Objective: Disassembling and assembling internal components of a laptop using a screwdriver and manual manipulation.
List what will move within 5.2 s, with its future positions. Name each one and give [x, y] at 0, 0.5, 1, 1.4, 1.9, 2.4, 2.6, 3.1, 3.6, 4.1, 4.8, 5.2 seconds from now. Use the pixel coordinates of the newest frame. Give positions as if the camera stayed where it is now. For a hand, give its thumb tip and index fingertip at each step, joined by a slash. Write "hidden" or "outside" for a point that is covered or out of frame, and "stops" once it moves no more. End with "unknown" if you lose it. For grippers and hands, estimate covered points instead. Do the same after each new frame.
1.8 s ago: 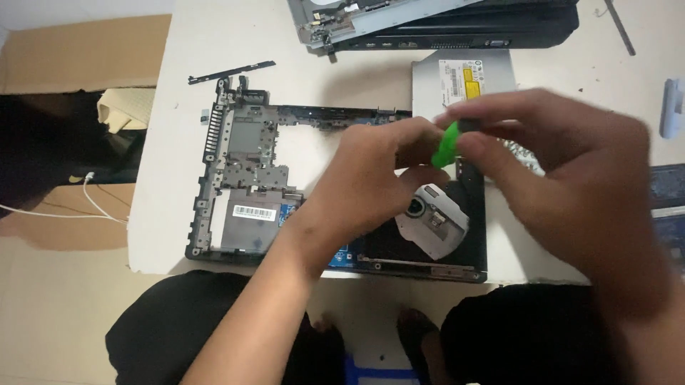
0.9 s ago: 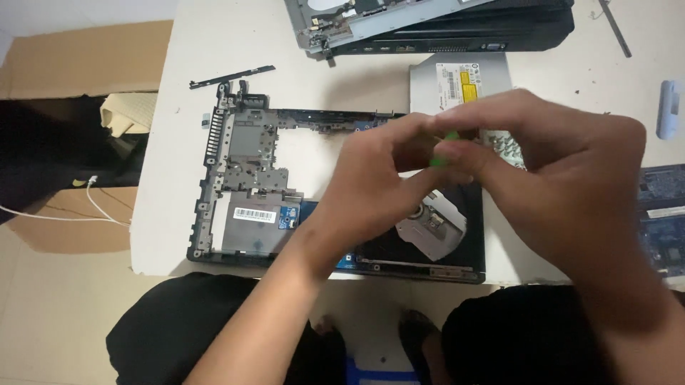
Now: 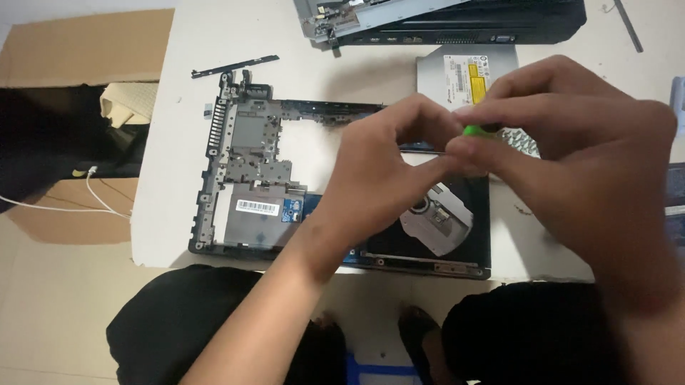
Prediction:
green screwdriver: [471, 132] [452, 151] [474, 144] [484, 138] outside outside outside [534, 195] [519, 239] [518, 240] stops
left hand: [473, 160]/[463, 133] [427, 186]/[438, 142] [413, 188]/[422, 172] [431, 185]/[427, 177] [496, 211]/[494, 202] [527, 223]/[534, 202] [504, 233]/[510, 200] [436, 267]/[425, 198] [439, 276]/[432, 208] [438, 278]/[425, 194] [439, 278]/[420, 193] [437, 277]/[419, 194]
right hand: [451, 141]/[465, 109] [464, 138]/[466, 108] [504, 115]/[491, 91] [519, 102]/[516, 79] outside outside outside [574, 173]/[583, 131] [555, 223]/[558, 203] [553, 228]/[575, 204] [550, 228]/[567, 206] [548, 227]/[568, 205]

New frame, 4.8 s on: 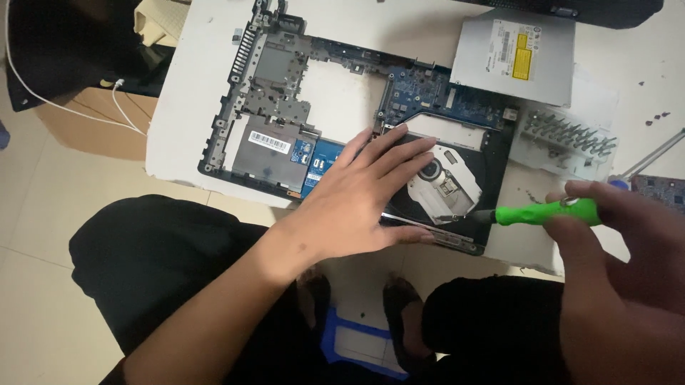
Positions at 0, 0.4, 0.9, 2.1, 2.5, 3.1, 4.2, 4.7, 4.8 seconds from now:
green screwdriver: [518, 215] [517, 215] [517, 215] [515, 216] [501, 220] [526, 205] [504, 216] stops
left hand: [433, 241]/[435, 155] [432, 240]/[433, 155] [433, 240]/[431, 151] [433, 246]/[429, 149] [432, 244]/[430, 149] [429, 241]/[439, 215] stops
right hand: [558, 210]/[583, 189] [556, 210]/[584, 190] [557, 210]/[588, 187] [548, 208]/[588, 186] [522, 216]/[560, 197] [575, 191]/[611, 169] [533, 218]/[577, 188] stops

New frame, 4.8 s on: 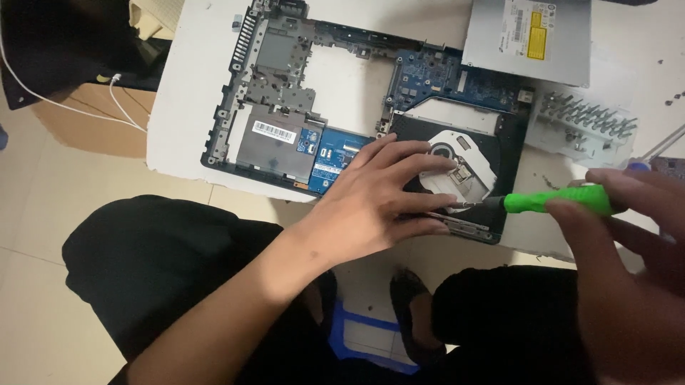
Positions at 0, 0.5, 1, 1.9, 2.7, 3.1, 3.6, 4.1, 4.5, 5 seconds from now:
green screwdriver: [526, 202] [516, 206] [500, 196] [528, 198] [518, 200] [518, 201] [501, 203] [483, 201] [465, 196] [479, 203]
left hand: [443, 231]/[454, 204] [446, 233]/[453, 175] [447, 232]/[454, 164] [445, 231]/[453, 200] [448, 234]/[452, 179] [457, 210]/[466, 180] [450, 198]/[470, 190] [444, 198]/[457, 199] [433, 195]/[454, 200] [442, 196]/[459, 201]
right hand: [558, 207]/[607, 171] [543, 214]/[581, 190] [539, 180]/[552, 157] [571, 192]/[623, 160] [558, 199]/[592, 164] [551, 207]/[590, 169] [515, 218]/[553, 185] [485, 204]/[522, 179] [454, 177]/[479, 177] [492, 171]/[524, 178]

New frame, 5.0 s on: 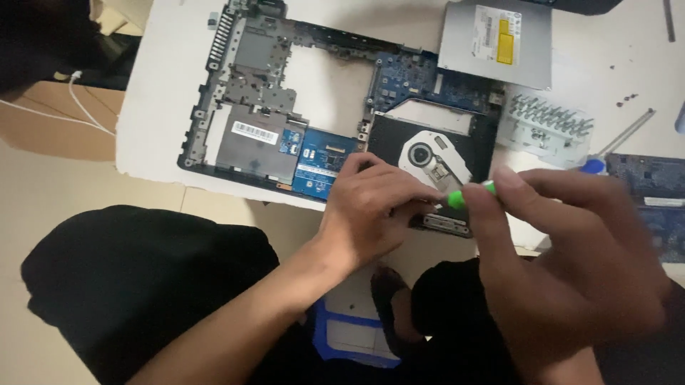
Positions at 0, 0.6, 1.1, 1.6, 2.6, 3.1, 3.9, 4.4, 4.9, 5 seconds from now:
green screwdriver: [459, 198] [467, 201] [470, 201] [484, 193] [484, 197] [485, 182] [479, 183] [472, 191] [480, 184] [481, 182]
left hand: [422, 193]/[438, 198] [430, 197]/[443, 196] [430, 204]/[450, 184] [468, 198]/[491, 189] [493, 225]/[491, 189] [487, 211]/[484, 173] [490, 205]/[486, 172] [473, 209]/[484, 183] [479, 207]/[500, 188] [479, 203]/[497, 192]
right hand: [470, 168]/[500, 174] [488, 173]/[509, 181] [493, 177]/[508, 175] [490, 182]/[501, 170] [509, 180]/[525, 164] [518, 180]/[504, 148] [495, 175]/[518, 159] [478, 184]/[498, 164] [511, 174]/[517, 157] [505, 179]/[512, 154]

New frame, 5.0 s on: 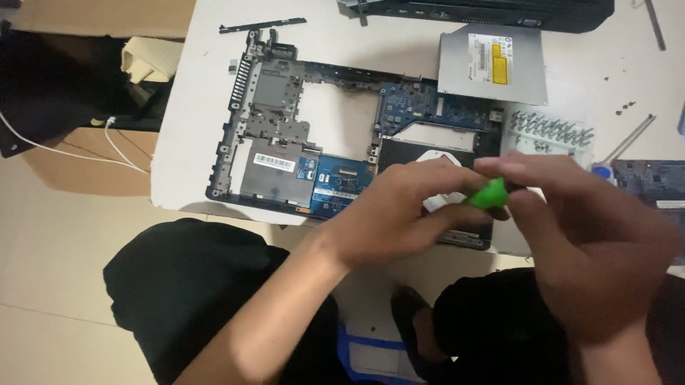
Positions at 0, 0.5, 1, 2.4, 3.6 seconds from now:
left hand: [483, 216]/[499, 205] [484, 222]/[485, 198] [484, 220]/[494, 189] [415, 212]/[462, 195] [427, 217]/[451, 192]
right hand: [505, 192]/[508, 170] [481, 193]/[504, 182] [484, 190]/[509, 187] [516, 187]/[522, 165] [530, 181]/[521, 154]

